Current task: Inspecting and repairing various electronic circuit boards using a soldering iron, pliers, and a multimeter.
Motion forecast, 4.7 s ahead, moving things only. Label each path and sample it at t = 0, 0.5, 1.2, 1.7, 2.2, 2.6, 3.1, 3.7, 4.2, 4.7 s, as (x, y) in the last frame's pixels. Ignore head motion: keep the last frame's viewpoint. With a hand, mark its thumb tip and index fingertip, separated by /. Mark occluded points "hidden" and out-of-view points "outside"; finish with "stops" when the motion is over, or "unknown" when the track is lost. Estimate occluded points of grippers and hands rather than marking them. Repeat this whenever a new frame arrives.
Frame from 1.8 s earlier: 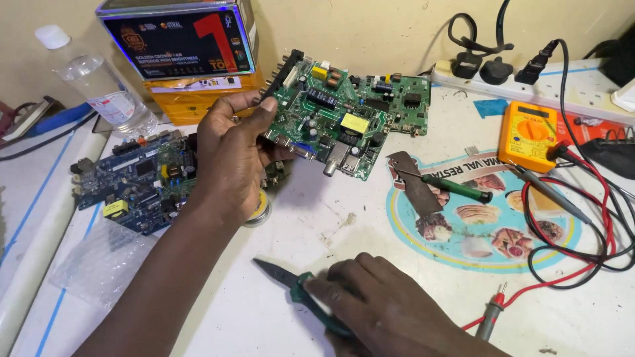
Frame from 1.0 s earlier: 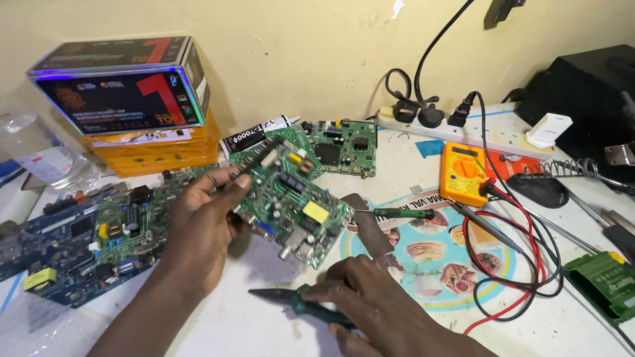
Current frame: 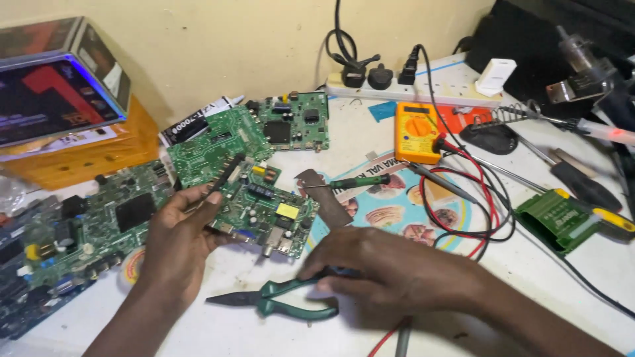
green circuit board with yellow transformer: (265, 209) (265, 222) (301, 234) (293, 237) (293, 237) (286, 230) stops
small green circuit board with black heatsink: (289, 122) (289, 122) (289, 122) (286, 118) (288, 93) (278, 93) (280, 83) (304, 105) (305, 111) (305, 111)
left hand: (218, 195)/(216, 189) (224, 201)/(225, 188) (259, 216)/(253, 206) (259, 220)/(255, 209) (259, 220)/(255, 206) (246, 202)/(234, 184) (238, 201)/(231, 188) (250, 203)/(242, 176) (250, 203)/(244, 180) (241, 207)/(244, 185)
right hand: (316, 286)/(301, 280) (449, 126)/(436, 133) (453, 112)/(451, 113) (312, 145)/(314, 139) (314, 93)/(308, 87) (299, 100)/(292, 88) (318, 73)/(312, 64) (333, 125)/(333, 114) (278, 151)/(266, 139) (278, 147)/(272, 147)

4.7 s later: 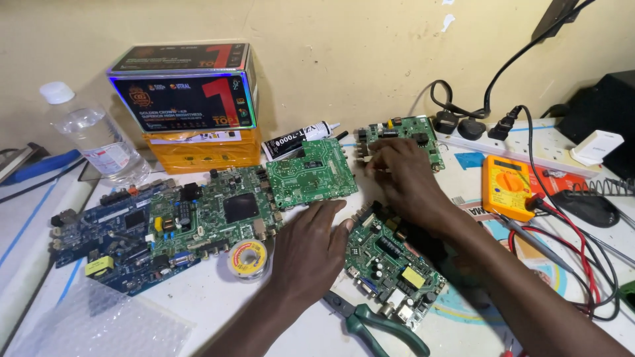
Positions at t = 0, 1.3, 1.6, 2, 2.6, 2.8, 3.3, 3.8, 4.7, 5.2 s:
green circuit board with yellow transformer: (391, 267) (391, 267) (391, 267) (391, 267) (391, 267) (391, 267) (389, 264) (416, 276) (422, 304) (414, 307)
left hand: (344, 224)/(346, 204) (459, 279)/(460, 275) (452, 278)/(453, 272) (467, 275)/(469, 271) (463, 274)/(465, 273) (456, 272)/(455, 273) (348, 259)/(347, 229) (373, 272)/(373, 241) (380, 269)/(390, 245) (377, 264)/(394, 237)
right hand: (377, 175)/(372, 174) (465, 281)/(448, 289) (470, 280)/(446, 291) (461, 295)/(448, 297) (463, 293)/(448, 298) (463, 288)/(453, 290) (450, 258)/(441, 252) (443, 271)/(440, 255) (399, 272)/(392, 263) (395, 263)/(401, 264)

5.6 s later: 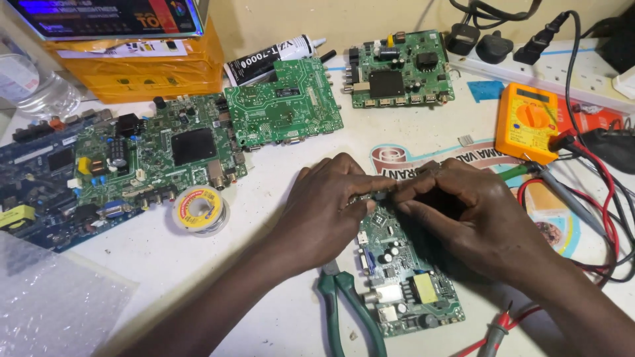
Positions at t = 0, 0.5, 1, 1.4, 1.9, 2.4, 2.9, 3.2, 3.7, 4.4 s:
green circuit board with yellow transformer: (403, 256) (404, 256) (397, 245) (404, 248) (408, 245) stops
small green screwdriver: (508, 174) (508, 174) (508, 174) (508, 174) (508, 174) (503, 170) (494, 171) (533, 143) (474, 150) (471, 144)
left hand: (365, 201)/(395, 179) (362, 202)/(392, 176) (368, 189)/(385, 165) (370, 191)/(387, 165) (369, 203)/(381, 196) (376, 199)/(384, 197) (378, 204)/(385, 199) (379, 208)/(386, 201) (381, 195)/(378, 201) (333, 180)/(348, 170)
right hand: (404, 206)/(395, 203) (390, 204)/(388, 201) (397, 195)/(388, 191) (403, 208)/(381, 196) (407, 200)/(398, 195) (547, 188)/(503, 169) (520, 179)/(497, 159) (552, 160)/(549, 136) (471, 179)/(478, 171) (468, 169)/(481, 171)

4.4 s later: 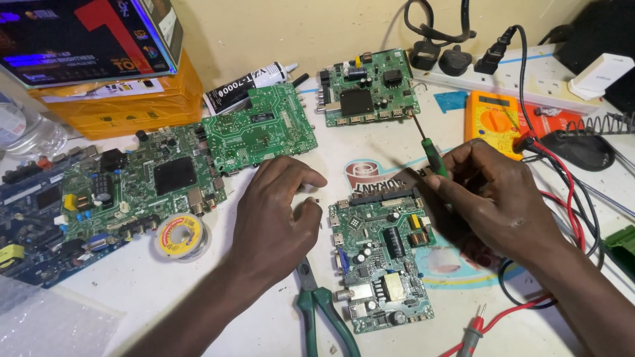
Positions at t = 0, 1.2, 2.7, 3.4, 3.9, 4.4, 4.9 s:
small green screwdriver: (434, 157) (429, 159) (440, 197) (431, 206) stops
left hand: (306, 201)/(320, 190) (356, 214)/(359, 213) (339, 219)/(343, 217) (336, 218)/(346, 216) stops
right hand: (433, 180)/(445, 182) (434, 169)/(445, 175) (423, 193)/(432, 198) (417, 203)/(425, 202) stops

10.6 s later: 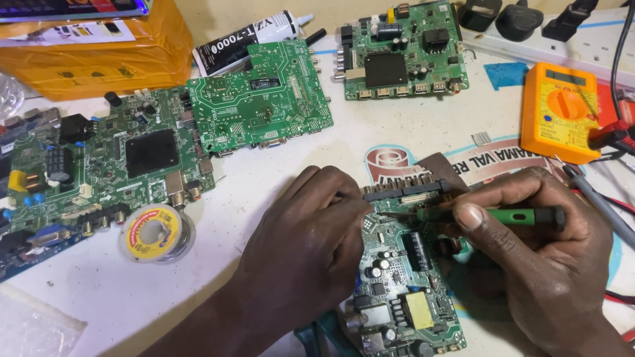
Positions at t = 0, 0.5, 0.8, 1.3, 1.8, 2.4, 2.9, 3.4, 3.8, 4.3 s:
small green screwdriver: (488, 215) (491, 214) (490, 215) (490, 215) (489, 214) (489, 214) (489, 215) (489, 215) (490, 215) (542, 202)
left hand: (353, 222)/(362, 223) (346, 223)/(348, 235) (347, 225)/(348, 235) (342, 226)/(348, 236) (346, 225)/(347, 234) (343, 227)/(344, 238) (345, 222)/(348, 237) (347, 222)/(347, 237) (344, 228)/(348, 236) (344, 205)/(358, 207)
right hand: (465, 205)/(471, 205) (471, 203)/(481, 206) (469, 203)/(480, 210) (468, 204)/(480, 206) (468, 203)/(478, 207) (469, 202)/(479, 206) (468, 203)/(477, 206) (468, 202)/(479, 207) (468, 204)/(481, 209) (519, 182)/(538, 190)

